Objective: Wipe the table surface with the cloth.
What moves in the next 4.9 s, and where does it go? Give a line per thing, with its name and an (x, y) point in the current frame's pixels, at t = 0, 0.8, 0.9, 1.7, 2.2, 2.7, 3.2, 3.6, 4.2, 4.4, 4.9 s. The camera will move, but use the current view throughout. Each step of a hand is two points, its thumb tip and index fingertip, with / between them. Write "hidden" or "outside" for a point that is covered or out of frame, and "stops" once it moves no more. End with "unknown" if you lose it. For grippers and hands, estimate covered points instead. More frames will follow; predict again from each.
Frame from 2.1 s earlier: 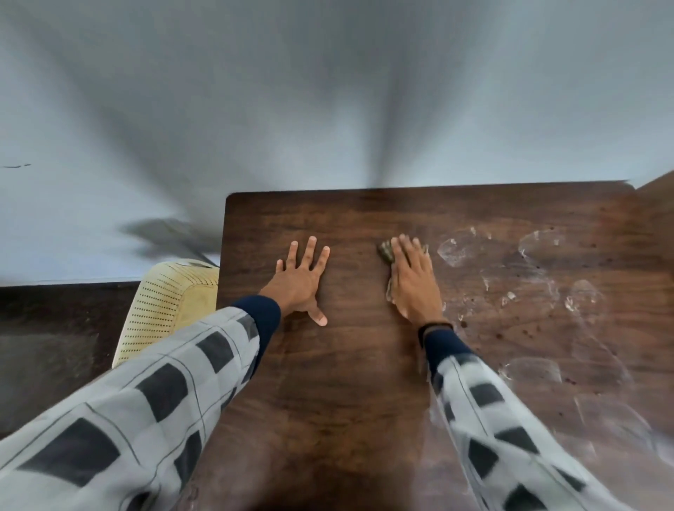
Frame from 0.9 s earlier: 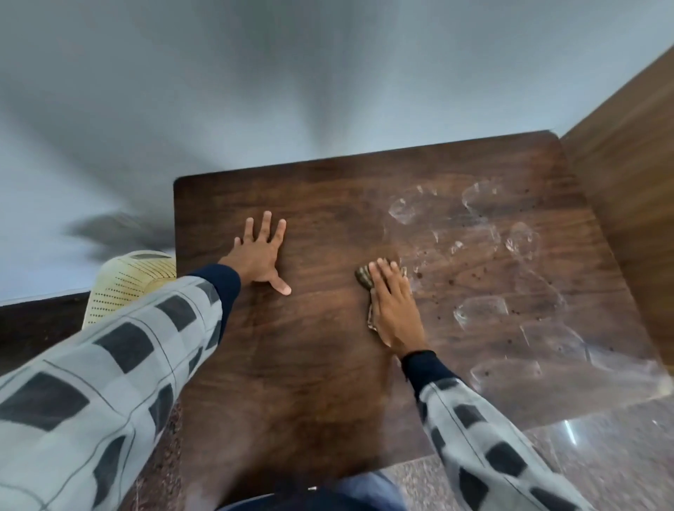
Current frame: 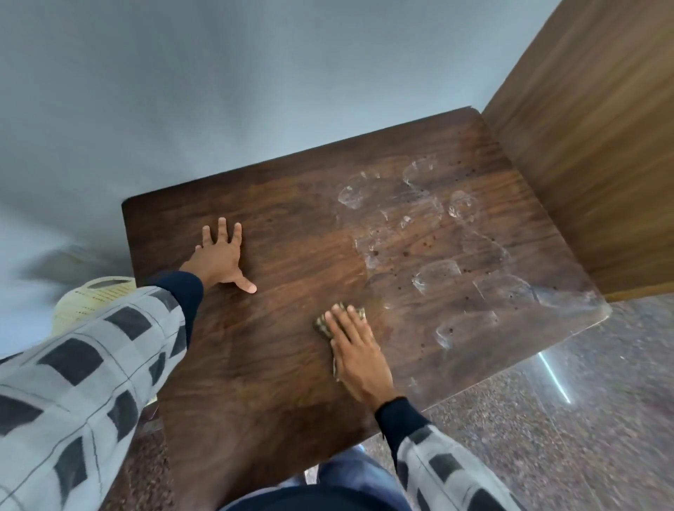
olive checked cloth: (339, 332) (349, 364) (369, 346) (388, 367) (377, 385) (406, 339) (372, 320) (370, 313) (373, 269) (360, 289) (364, 235)
left hand: (252, 294)/(236, 225) (304, 358)/(302, 276) (305, 359)/(304, 276) (303, 359)/(304, 276) (306, 360)/(304, 276) (304, 358)/(305, 275) (304, 358)/(304, 276) (319, 321)/(309, 246) (313, 286)/(306, 217) stops
right hand: (337, 339)/(331, 311) (352, 377)/(340, 347) (369, 355)/(364, 326) (384, 373)/(385, 343) (383, 400)/(367, 372) (406, 349)/(398, 319) (371, 328)/(364, 302) (370, 321)/(360, 295) (371, 274)/(368, 251) (364, 295)/(350, 270) (363, 239)/(356, 219)

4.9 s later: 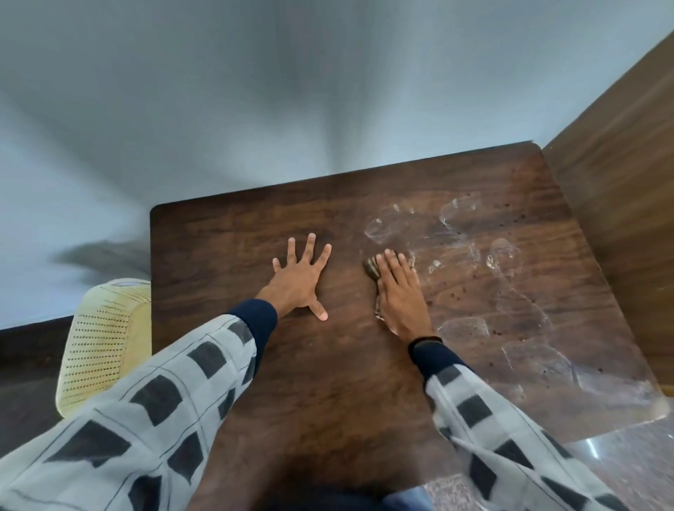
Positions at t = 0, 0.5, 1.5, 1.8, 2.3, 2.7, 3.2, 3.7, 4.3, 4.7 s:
olive checked cloth: (385, 277) (359, 272) (368, 206) (363, 205) (355, 196) (373, 193) (363, 230) (389, 258) (391, 282) (399, 309)
left hand: (325, 323)/(327, 247) (306, 272)/(291, 203) stops
right hand: (384, 281)/(381, 258) (358, 275)/(352, 252) (364, 207)/(363, 189) (361, 207)/(356, 189) (351, 201)/(349, 180) (369, 193)/(369, 175) (364, 231)/(358, 212) (389, 260)/(383, 237) (390, 287)/(386, 262) (399, 313)/(395, 286)

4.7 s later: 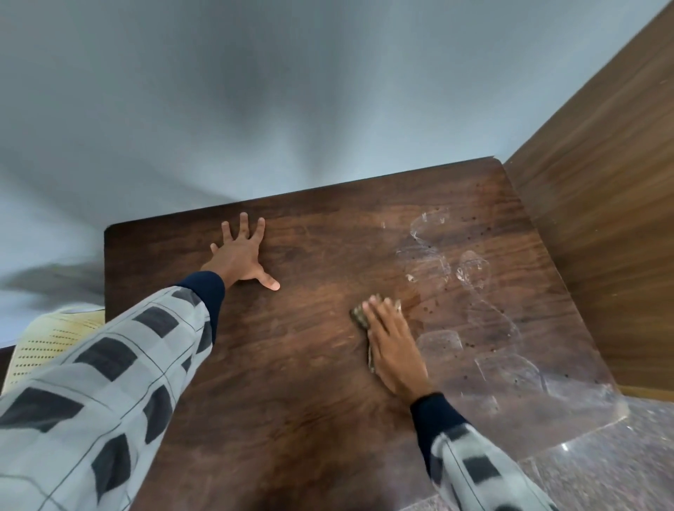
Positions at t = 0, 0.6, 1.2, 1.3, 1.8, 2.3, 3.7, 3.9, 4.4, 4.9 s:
olive checked cloth: (374, 326) (410, 352) (403, 403) (409, 409) (423, 409) (446, 402) (478, 439) (471, 411) (447, 414) (456, 364)
left hand: (277, 293)/(260, 220) (278, 294)/(262, 221) (276, 294)/(260, 222) (288, 298)/(279, 226) (365, 405)/(375, 319) (363, 402)/(376, 317) (367, 402)/(378, 317) (366, 404)/(375, 317) (367, 402)/(377, 316) (387, 344)/(376, 268)
right hand: (374, 329)/(370, 302) (410, 357)/(406, 328) (401, 406)/(399, 374) (407, 414)/(406, 382) (423, 415)/(413, 382) (442, 409)/(441, 377) (479, 447)/(470, 414) (464, 418)/(460, 385) (447, 424)/(434, 393) (454, 370)/(448, 340)

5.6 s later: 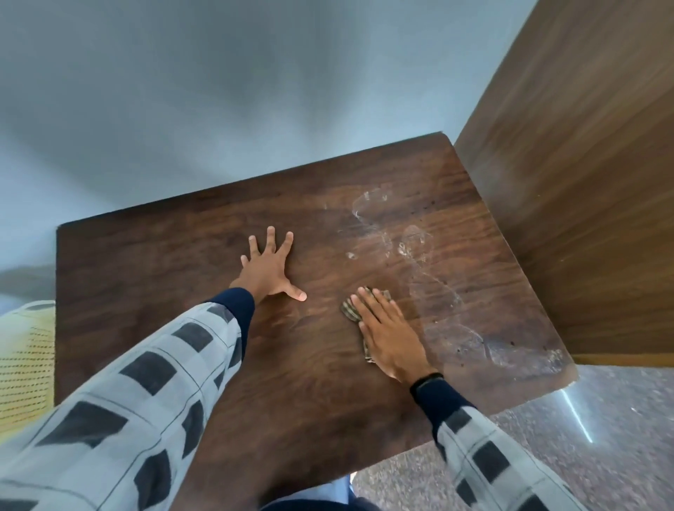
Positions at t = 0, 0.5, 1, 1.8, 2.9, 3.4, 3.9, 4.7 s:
olive checked cloth: (365, 317) (365, 267) (349, 247) (329, 222) (336, 180) (332, 185) (346, 194) (369, 232)
left hand: (303, 302)/(288, 233) (304, 301)/(289, 232) (305, 300)/(288, 232) (277, 257)/(259, 193) stops
right hand: (367, 321)/(359, 293) (362, 269)/(359, 245) (345, 249)/(344, 228) (326, 224)/(323, 204) (330, 180)/(330, 161) (328, 186)/(326, 168) (346, 195)/(342, 175) (367, 233)/(364, 213)

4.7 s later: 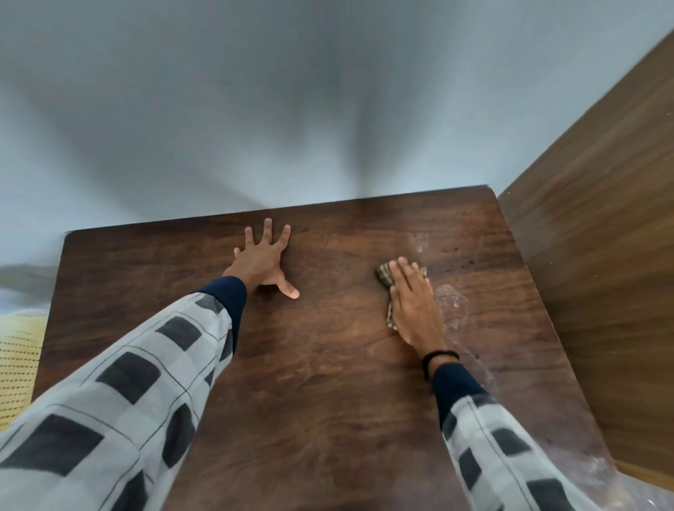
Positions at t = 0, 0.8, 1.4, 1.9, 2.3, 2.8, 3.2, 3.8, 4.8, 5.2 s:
olive checked cloth: (398, 286) (410, 319) (422, 398) (439, 396) (426, 429) (442, 475) (464, 491) (459, 483) (475, 402) (459, 381)
left hand: (295, 301)/(286, 227) (295, 301)/(288, 227) (300, 304)/(300, 230) (369, 388)/(369, 300) stops
right hand: (397, 288)/(395, 264) (410, 323)/(410, 297) (423, 403)/(419, 368) (435, 400)/(438, 368) (424, 437)/(426, 400) (442, 484)/(439, 445) (465, 502)/(462, 460) (459, 494)/(461, 454) (467, 409)/(468, 375) (452, 388)/(451, 356)

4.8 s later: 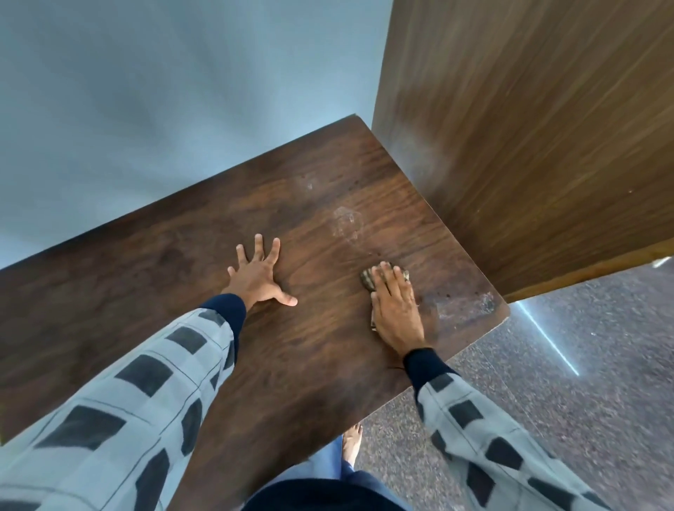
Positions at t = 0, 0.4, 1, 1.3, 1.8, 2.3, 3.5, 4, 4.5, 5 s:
olive checked cloth: (383, 289) (367, 278) (362, 257) (352, 265) (347, 232) (321, 219) (302, 194) (307, 172) (302, 161) (295, 167)
left hand: (294, 308)/(275, 241) (295, 309)/(275, 241) (295, 308)/(275, 240) (296, 296)/(273, 233) (280, 251)/(249, 195) (280, 244)/(254, 183) (274, 242)/(247, 183) stops
right hand: (377, 295)/(375, 271) (362, 284)/(358, 262) (359, 262)/(353, 242) (354, 269)/(343, 247) (344, 234)/(340, 215) (318, 222)/(313, 204) (299, 199)/(292, 182) (302, 172)/(299, 156) (296, 162)/(293, 145) (291, 167)/(288, 158)

